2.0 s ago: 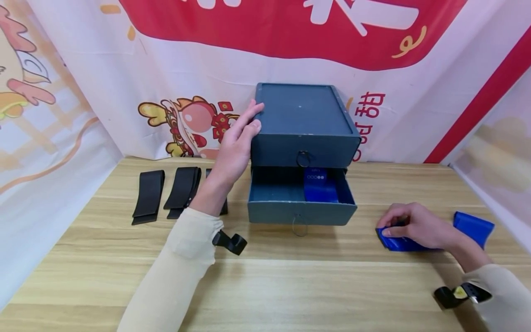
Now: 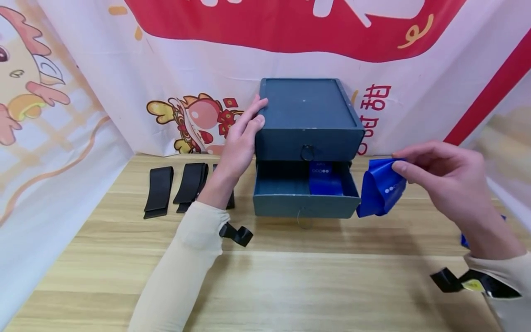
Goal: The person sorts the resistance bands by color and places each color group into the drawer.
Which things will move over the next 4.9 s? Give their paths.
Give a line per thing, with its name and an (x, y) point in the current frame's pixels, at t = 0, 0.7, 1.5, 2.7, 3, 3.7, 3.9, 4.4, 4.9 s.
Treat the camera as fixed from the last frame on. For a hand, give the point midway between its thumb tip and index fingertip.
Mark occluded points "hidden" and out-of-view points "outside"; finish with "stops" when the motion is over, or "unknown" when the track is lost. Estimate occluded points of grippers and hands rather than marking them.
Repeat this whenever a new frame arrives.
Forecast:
blue resistance band: (382, 187) (376, 160) (330, 157) (315, 180) stops
right hand: (390, 157) (380, 120) (339, 118) (319, 170) (318, 173) (317, 173) (317, 173) (324, 168) (379, 158)

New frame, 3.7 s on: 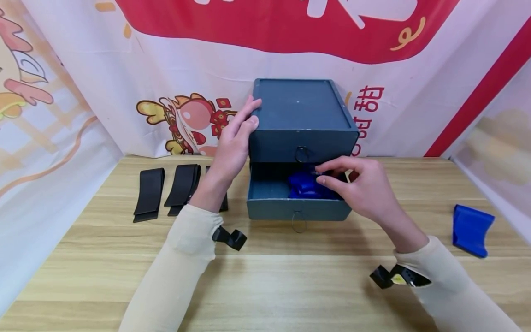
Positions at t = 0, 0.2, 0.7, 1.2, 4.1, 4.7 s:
blue resistance band: (472, 231) (472, 231) (472, 231) (472, 231) (469, 230) (459, 212)
right hand: (312, 174) (312, 175) (319, 170) (373, 159) (468, 207) (465, 189)

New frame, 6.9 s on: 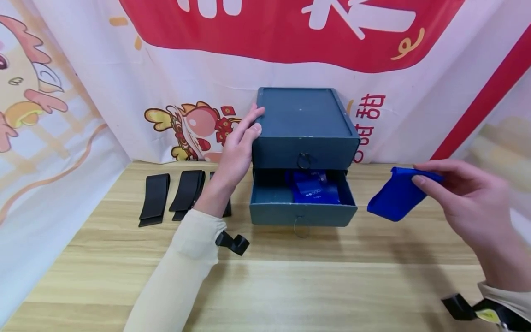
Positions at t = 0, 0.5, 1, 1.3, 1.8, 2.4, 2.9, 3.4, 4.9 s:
blue resistance band: (400, 194) (388, 174) (348, 164) (321, 174) (291, 184) (285, 193) (285, 193) (280, 188) (279, 186)
right hand: (411, 172) (394, 147) (353, 132) (322, 147) (287, 169) (274, 187) (275, 190) (280, 188) (299, 226)

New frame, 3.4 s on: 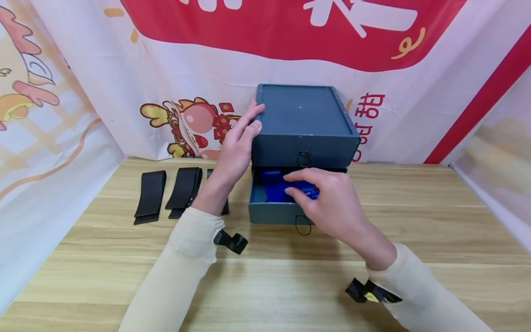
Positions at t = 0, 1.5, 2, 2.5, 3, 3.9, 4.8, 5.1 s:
dark teal drawer: (297, 206) (301, 204) (302, 203) (301, 195) (300, 185) (299, 177) stops
right hand: (280, 186) (298, 225) (295, 222) (296, 210) (295, 196) (294, 186) stops

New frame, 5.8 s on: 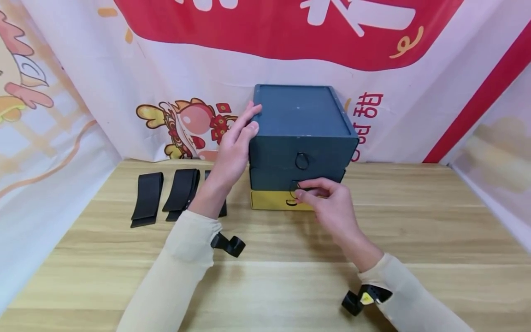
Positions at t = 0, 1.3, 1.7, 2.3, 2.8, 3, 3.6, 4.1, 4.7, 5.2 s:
right hand: (291, 189) (293, 187) (305, 175) (348, 131) (332, 110) (330, 111) stops

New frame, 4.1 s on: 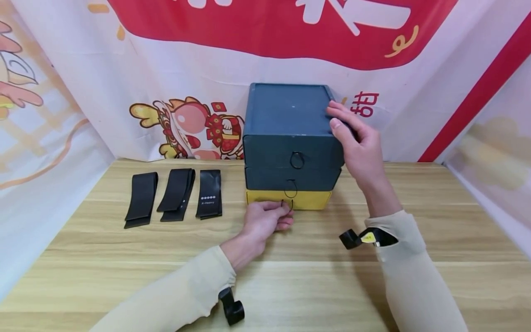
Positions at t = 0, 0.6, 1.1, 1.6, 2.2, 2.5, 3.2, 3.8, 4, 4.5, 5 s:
yellow drawer: (289, 200) (289, 201) (289, 206) (290, 210) (291, 215) (291, 218) stops
left hand: (284, 206) (284, 210) (285, 219) (287, 228) (287, 239) (287, 245) (287, 245) (286, 249) (288, 251) (259, 228) (212, 176)

